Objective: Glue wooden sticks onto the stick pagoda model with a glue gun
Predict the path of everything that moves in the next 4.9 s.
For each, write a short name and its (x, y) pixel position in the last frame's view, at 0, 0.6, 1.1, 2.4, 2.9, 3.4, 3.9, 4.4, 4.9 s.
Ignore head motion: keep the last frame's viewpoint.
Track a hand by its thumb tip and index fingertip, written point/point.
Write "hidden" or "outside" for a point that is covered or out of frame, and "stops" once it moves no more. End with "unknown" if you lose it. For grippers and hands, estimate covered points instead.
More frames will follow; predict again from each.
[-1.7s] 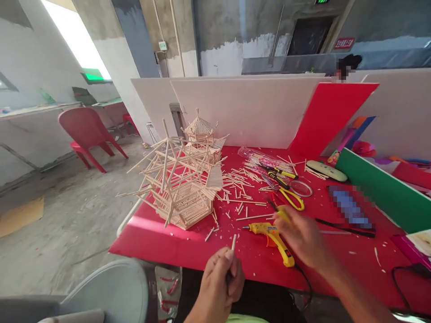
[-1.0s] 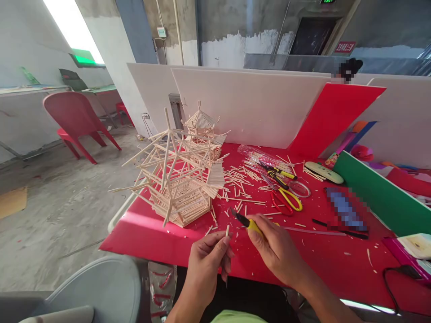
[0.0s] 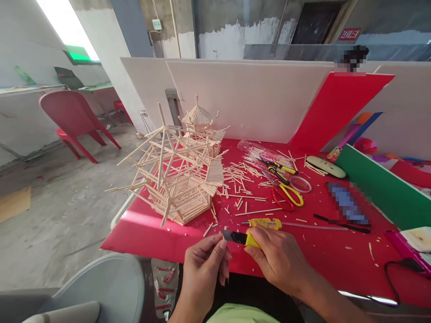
yellow and black utility knife: (253, 240) (250, 243) (253, 229) (266, 217) (251, 240) (251, 244) (312, 193) (315, 207) (320, 217)
short wooden stick: (224, 238) (220, 235) (224, 238) (235, 247) (224, 237) (225, 236) (214, 244) (213, 225) (213, 216)
left hand: (228, 240)/(229, 243) (225, 239)/(227, 243) (229, 251)/(230, 264) (238, 251)/(237, 254) (232, 248)/(231, 254) (232, 240)/(229, 248) (221, 251)/(222, 258) (215, 225)/(217, 225) (213, 210)/(214, 213)
right hand: (247, 246)/(247, 240) (250, 242)/(253, 240) (265, 222)/(269, 219) (266, 221)/(268, 220) (249, 238)/(253, 233) (246, 249)/(248, 246) (298, 193)/(304, 196) (314, 202)/(323, 207) (221, 222)/(217, 216)

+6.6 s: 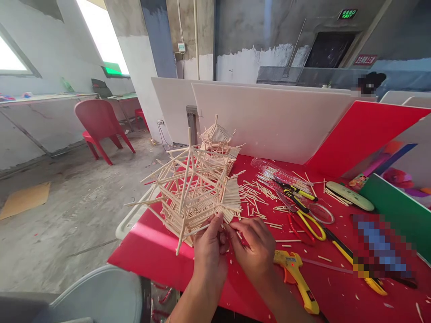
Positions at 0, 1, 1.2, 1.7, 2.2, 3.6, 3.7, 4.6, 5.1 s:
yellow hot glue gun: (290, 266) (290, 266) (298, 267) (298, 264) (292, 253) (235, 217) (232, 216) (230, 217) (233, 218)
left hand: (224, 214)/(215, 223) (227, 214)/(216, 220) (226, 213)/(216, 219) (224, 213)/(216, 217) (224, 215)/(216, 215) (231, 231)/(226, 228) (230, 229)/(225, 226) (225, 223)/(223, 222) (225, 221)/(221, 219)
right hand: (232, 227)/(231, 227) (304, 271)/(303, 270) (294, 275)/(300, 273) (297, 277)/(298, 265) (282, 263)/(281, 243) (255, 218)/(259, 210) (255, 218)/(259, 211) (255, 217)/(258, 213) (259, 218)/(261, 217)

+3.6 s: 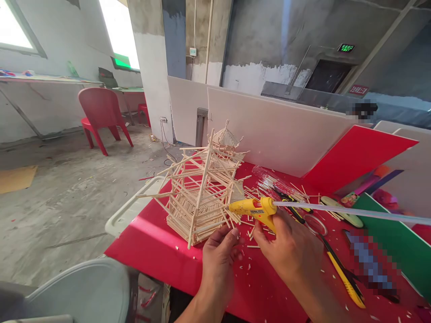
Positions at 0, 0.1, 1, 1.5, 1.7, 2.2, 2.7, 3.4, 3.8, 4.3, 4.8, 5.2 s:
yellow hot glue gun: (260, 211) (259, 210) (257, 210) (261, 212) (259, 212) (260, 212) (257, 209) (266, 218) (274, 225) (277, 227) stops
left hand: (239, 230)/(231, 228) (238, 228)/(230, 226) (234, 222)/(229, 222) (233, 220)/(227, 219) (233, 220)/(228, 219) (233, 219)/(229, 219) (233, 222)/(228, 219) (232, 219)/(226, 218) stops
right hand: (263, 220)/(267, 212) (264, 219)/(266, 213) (264, 218)/(266, 215) (267, 220)/(269, 219) (267, 221)/(268, 219) (267, 221)/(268, 220) (266, 219)/(265, 215) (274, 226)/(274, 223) (279, 234)/(282, 231) (282, 237)/(286, 236) stops

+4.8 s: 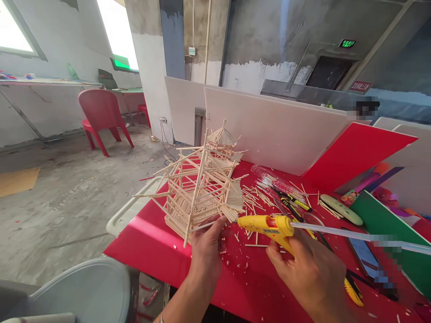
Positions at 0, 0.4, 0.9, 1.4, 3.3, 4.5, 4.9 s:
yellow hot glue gun: (273, 227) (273, 226) (274, 227) (275, 226) hidden (312, 279) (312, 279)
right hand: (277, 236)/(282, 235) (278, 236)/(282, 236) (272, 236)/(281, 232) (269, 234)/(280, 227) unknown

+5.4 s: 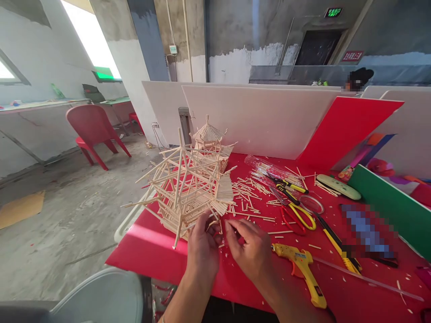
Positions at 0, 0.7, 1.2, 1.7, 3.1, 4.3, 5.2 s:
yellow and black utility knife: (337, 244) (337, 244) (337, 244) (337, 244) (302, 211) (273, 258) (323, 208)
short wooden stick: hidden hidden hidden (232, 209) (240, 238) (241, 241) (257, 275)
left hand: (212, 212)/(211, 212) (222, 239)/(222, 237) (217, 235)/(217, 233) (219, 236)/(219, 235) (245, 242)/(242, 248) (248, 252)/(243, 252) (258, 270)/(255, 280)
right hand: (231, 226)/(226, 224) (236, 207)/(238, 206) (224, 202)/(226, 197) (232, 195)/(234, 200) (301, 222)/(300, 223) (270, 254)/(264, 248) (306, 212)/(305, 210)

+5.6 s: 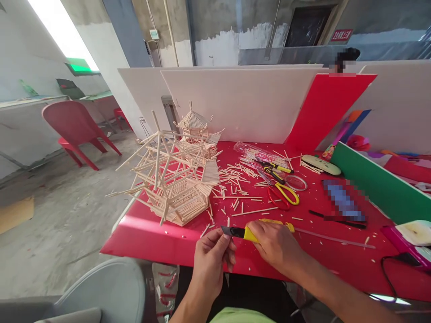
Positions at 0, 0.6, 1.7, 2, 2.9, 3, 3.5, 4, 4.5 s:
yellow and black utility knife: (252, 235) (245, 228) (305, 190) (261, 228) (241, 229) (239, 230) (270, 192) (291, 204) (237, 231)
short wooden stick: (228, 225) (222, 228) (212, 268) (215, 232) (215, 225) (215, 225) (227, 253) (209, 226) (214, 227)
left hand: (232, 232)/(232, 241) (224, 235)/(223, 243) (214, 250)/(213, 276) (221, 236)/(224, 240) (220, 229)/(221, 239) (219, 229)/(220, 240) (224, 249)/(224, 263) (214, 230)/(214, 235) (221, 233)/(222, 241)
right hand: (258, 234)/(252, 237) (250, 219)/(244, 221) (295, 195)/(290, 198) (270, 223)/(262, 217) (253, 229)/(242, 226) (251, 228)/(240, 225) (281, 195)/(276, 196) (285, 209)/(292, 203) (233, 239)/(242, 237)

